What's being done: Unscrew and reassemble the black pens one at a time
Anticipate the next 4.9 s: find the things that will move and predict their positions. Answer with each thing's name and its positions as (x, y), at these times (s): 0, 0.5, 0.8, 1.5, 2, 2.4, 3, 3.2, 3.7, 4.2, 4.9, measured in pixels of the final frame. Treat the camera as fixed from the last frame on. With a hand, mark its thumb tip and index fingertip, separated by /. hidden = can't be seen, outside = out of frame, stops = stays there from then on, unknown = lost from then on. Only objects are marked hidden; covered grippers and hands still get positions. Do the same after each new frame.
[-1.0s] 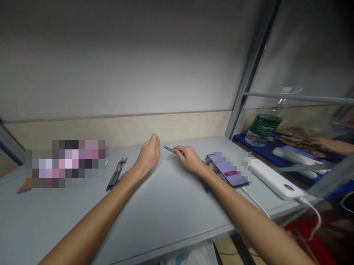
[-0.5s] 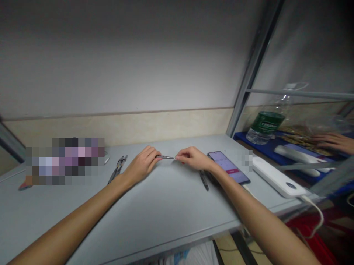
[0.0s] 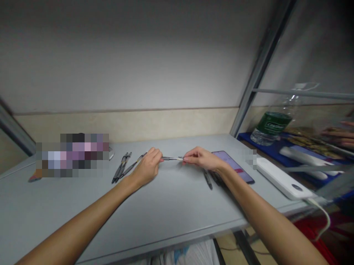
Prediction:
black and grey retractable pen: (175, 158) (177, 156) (176, 156) (173, 152) (171, 153) (172, 154) (172, 153) (172, 154) (172, 154) (171, 150) (172, 147)
left hand: (160, 158)/(161, 164) (163, 157)/(164, 162) (162, 159)/(162, 166) (159, 154)/(158, 156) (157, 152)/(156, 154) (157, 153)/(157, 155) (157, 154)/(156, 155) (157, 154)/(156, 155) (157, 154)/(156, 156) (155, 152)/(154, 154) (153, 150)/(152, 152)
right hand: (184, 161)/(185, 167) (184, 156)/(184, 159) (185, 156)/(182, 158) (183, 152)/(180, 150) (181, 152)/(180, 159) (182, 151)/(182, 158) (182, 153)/(181, 152) (183, 150)/(183, 158) (183, 154)/(181, 152) (186, 151)/(185, 146) (191, 145)/(191, 142)

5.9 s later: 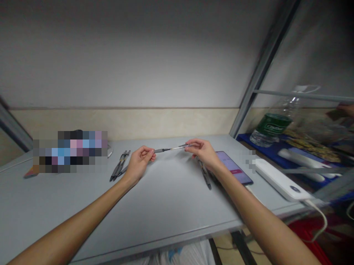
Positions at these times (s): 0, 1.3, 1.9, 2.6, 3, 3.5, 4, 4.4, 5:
black and grey retractable pen: (171, 149) (171, 151) (171, 151) (171, 154) (172, 155) (173, 155) (173, 156) (175, 155) (178, 154)
left hand: (156, 151)/(154, 153) (155, 152)/(153, 152) (156, 152)/(153, 154) (157, 154)/(154, 155) (160, 155)/(161, 163) (160, 157)/(161, 165) (159, 158)/(160, 164) (159, 159)/(160, 165) (170, 170)/(171, 170)
right hand: (186, 148)/(186, 145) (182, 149)/(180, 151) (180, 156)/(178, 147) (181, 151)/(183, 161) (181, 151)/(182, 156) (180, 156)/(179, 153) (180, 154)/(181, 156) (181, 151)/(183, 156) (186, 138)/(180, 138)

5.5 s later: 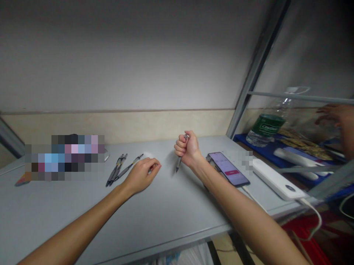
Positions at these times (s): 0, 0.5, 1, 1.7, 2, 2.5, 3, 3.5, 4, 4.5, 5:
left hand: (160, 166)/(160, 169) (160, 168)/(159, 172) (160, 168)/(160, 173) (160, 169)/(160, 173) (160, 169)/(160, 173) (160, 169)/(160, 173) (160, 170)/(160, 173) (160, 170)/(160, 174) (160, 170)/(160, 174) (160, 169)/(160, 174) (153, 163)/(154, 162)
right hand: (185, 131)/(187, 141) (185, 134)/(188, 143) (198, 131)/(198, 143) (199, 131)/(199, 143) (198, 131)/(199, 143) (196, 132)/(199, 143) (198, 131)/(199, 142) (198, 131)/(199, 142) (197, 131)/(199, 142) (199, 130)/(198, 141) (176, 143)/(175, 147)

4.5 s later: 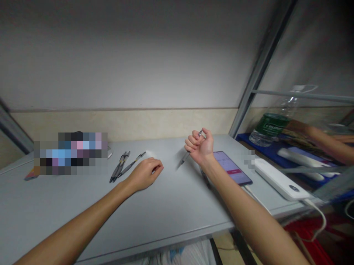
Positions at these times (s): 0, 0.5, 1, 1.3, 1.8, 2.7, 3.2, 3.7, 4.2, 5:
black and grey retractable pen: (189, 150) (186, 155) (192, 166) (196, 167) (198, 168) (202, 169) hidden hidden hidden hidden
black and grey retractable pen: (132, 164) hidden hidden hidden hidden (135, 163) (168, 162) (169, 151) (172, 159) (166, 157)
left hand: (162, 167)/(162, 171) (156, 161)/(157, 160) (144, 160)/(147, 158) (138, 163)/(145, 157) (138, 160)/(143, 156) (138, 160)/(141, 155) (160, 164)/(165, 163) (154, 157)/(158, 153) (158, 162)/(158, 161) (155, 159)/(151, 168)
right hand: (201, 129)/(201, 140) (179, 141)/(178, 145) (184, 159)/(187, 154) (191, 158)/(189, 153) (194, 160)/(190, 155) (197, 163)/(191, 154) (170, 159)/(174, 166) (181, 148)/(183, 159) (178, 156)/(183, 168) (174, 157)/(176, 163)

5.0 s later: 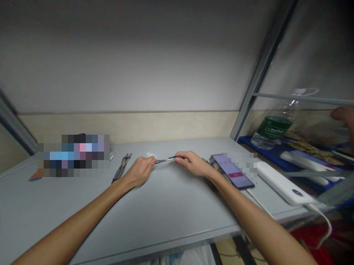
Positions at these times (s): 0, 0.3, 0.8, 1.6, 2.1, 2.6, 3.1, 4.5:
black and grey retractable pen: (168, 159) (168, 157) (168, 155) (169, 153) (169, 154) (169, 153) (169, 154) (170, 148)
left hand: (157, 161)/(153, 170) (154, 155)/(155, 162) (153, 155)/(149, 166) (154, 154)/(153, 156) (154, 155)/(153, 155) (153, 154)/(152, 154) (154, 155)/(152, 155) (151, 153)/(149, 153)
right hand: (176, 159)/(177, 165) (176, 157)/(174, 159) (178, 155)/(177, 159) (177, 156)/(176, 152) (177, 155)/(178, 153) (178, 152)/(178, 154) (179, 150)/(179, 158) (188, 146)/(186, 142)

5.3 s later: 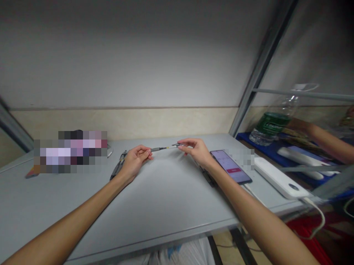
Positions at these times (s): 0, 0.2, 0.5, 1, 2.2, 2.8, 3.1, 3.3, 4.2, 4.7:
black and grey retractable pen: (168, 147) (168, 147) (169, 147) (169, 153) (168, 150) (168, 152) (169, 152) (170, 153) (169, 153) (172, 154)
left hand: (152, 152)/(150, 152) (152, 152)/(150, 152) (153, 153)/(151, 151) (154, 154)/(152, 152) (152, 152)/(150, 151) (153, 152)/(150, 153) (154, 153)/(151, 153) (157, 156)/(156, 160) (156, 159)/(159, 159) (165, 162)/(162, 169)
right hand: (179, 147)/(177, 143) (179, 146)/(177, 144) (179, 146)/(178, 144) (178, 145)/(181, 159) (177, 153)/(176, 148) (176, 152)/(177, 156) (176, 150)/(178, 157) (175, 153)/(176, 154) (176, 150)/(180, 158) (175, 146)/(177, 158)

